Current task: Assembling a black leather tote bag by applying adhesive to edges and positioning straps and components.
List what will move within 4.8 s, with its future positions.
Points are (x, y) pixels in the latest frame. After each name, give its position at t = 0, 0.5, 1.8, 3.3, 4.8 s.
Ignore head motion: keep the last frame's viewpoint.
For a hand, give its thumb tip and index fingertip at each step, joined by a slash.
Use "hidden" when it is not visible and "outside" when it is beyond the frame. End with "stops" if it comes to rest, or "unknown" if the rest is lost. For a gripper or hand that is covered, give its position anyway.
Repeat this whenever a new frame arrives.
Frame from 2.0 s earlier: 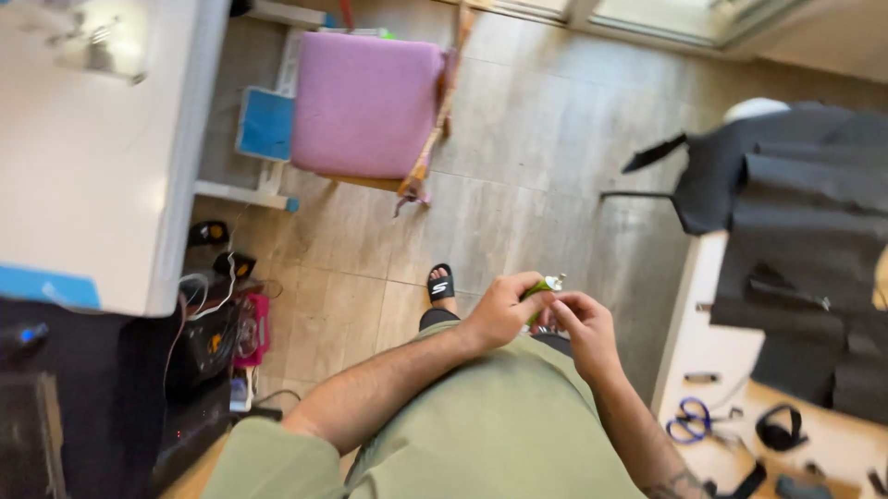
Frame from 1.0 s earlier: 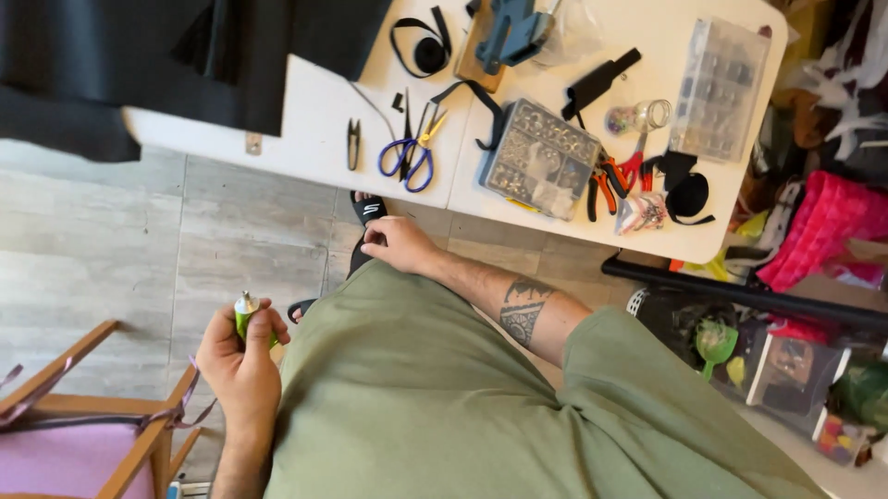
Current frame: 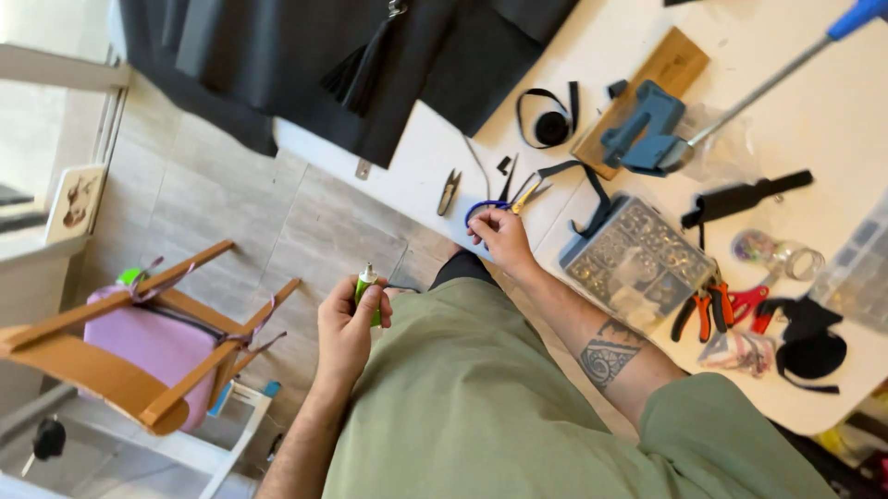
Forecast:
green glue tube: (368, 292) (282, 391) outside outside outside
left hand: (374, 287)/(383, 285) (284, 378)/(292, 373) outside outside outside
right hand: (472, 223)/(469, 225) (377, 261)/(375, 264) outside outside outside/(10, 441)

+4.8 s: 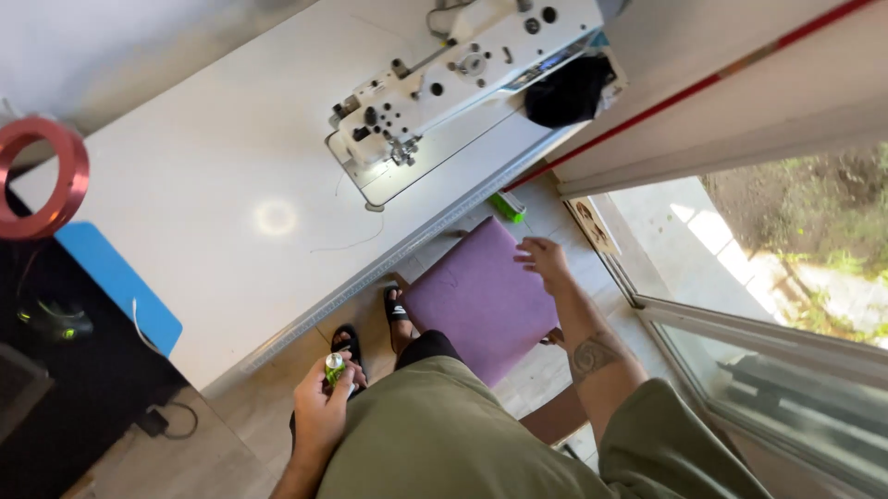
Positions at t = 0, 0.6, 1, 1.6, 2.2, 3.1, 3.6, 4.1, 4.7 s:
green glue tube: (334, 370) (422, 451) outside outside outside outside outside outside outside
left hand: (347, 367)/(354, 361) (435, 452)/(432, 459) outside outside outside outside unknown
right hand: (524, 241)/(524, 238) outside outside outside outside outside outside outside outside

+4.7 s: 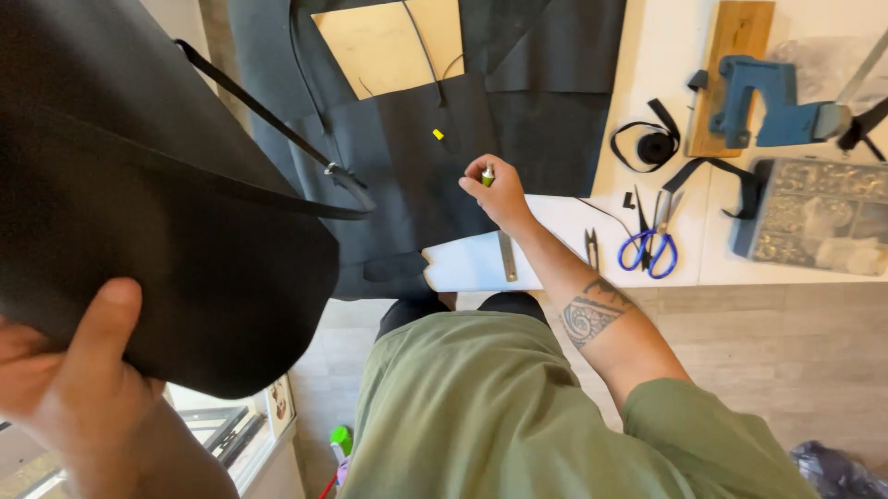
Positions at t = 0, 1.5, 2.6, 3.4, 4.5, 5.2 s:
green glue tube: (488, 176) hidden hidden (580, 294) (571, 287) (576, 299)
small yellow glue cap: (438, 134) (438, 134) (438, 134) hidden (538, 268) (555, 296)
black leather bag panel with strap and tassel: (166, 222) (408, 310) (554, 344) (517, 196) stops
left hand: (132, 280)/(70, 243) (350, 274)/(287, 215) (447, 343)/(450, 344) (442, 137)/(444, 129) (535, 270)/(540, 263) (565, 285)/(551, 295)

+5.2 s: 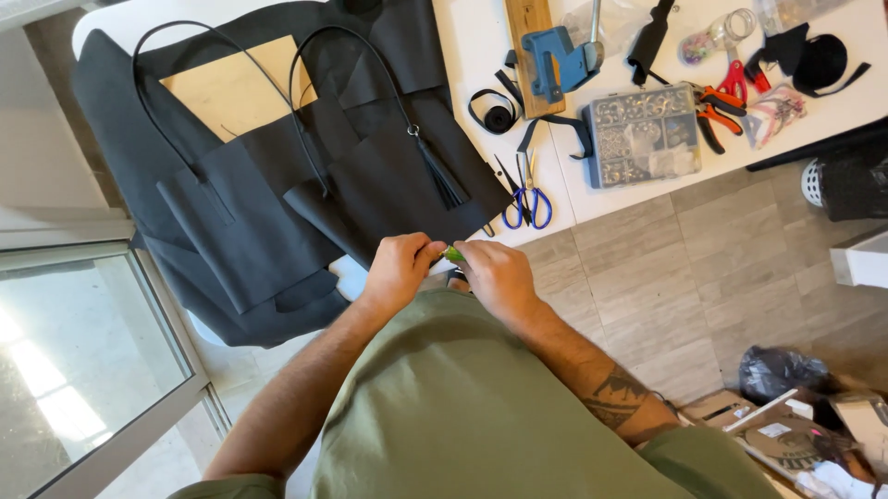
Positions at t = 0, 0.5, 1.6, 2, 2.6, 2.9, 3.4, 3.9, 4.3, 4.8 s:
green glue tube: (454, 254) (473, 275) (474, 275) (472, 275) (469, 277) (470, 283) (466, 278) (465, 270) (484, 257) (504, 254)
small yellow glue cap: (431, 254) (454, 271) (457, 274) (457, 276) (457, 280) (458, 282) hidden hidden hidden (493, 254)
left hand: (441, 245)/(434, 259) (459, 275)/(452, 274) (461, 280)/(450, 287) (458, 277)/(449, 295) (456, 275)/(454, 299) (458, 286)/(444, 285) (455, 281)/(444, 286) (443, 269)/(442, 287) (442, 259)/(447, 276) (467, 271)/(455, 260)
right hand: (458, 259)/(455, 248) (467, 283)/(464, 267) (471, 282)/(469, 272) (476, 279)/(472, 270) (476, 275)/(471, 268) (478, 280)/(471, 274) (471, 278)/(465, 272) (470, 267)/(462, 260) (483, 258)/(471, 251) (489, 258)/(484, 267)

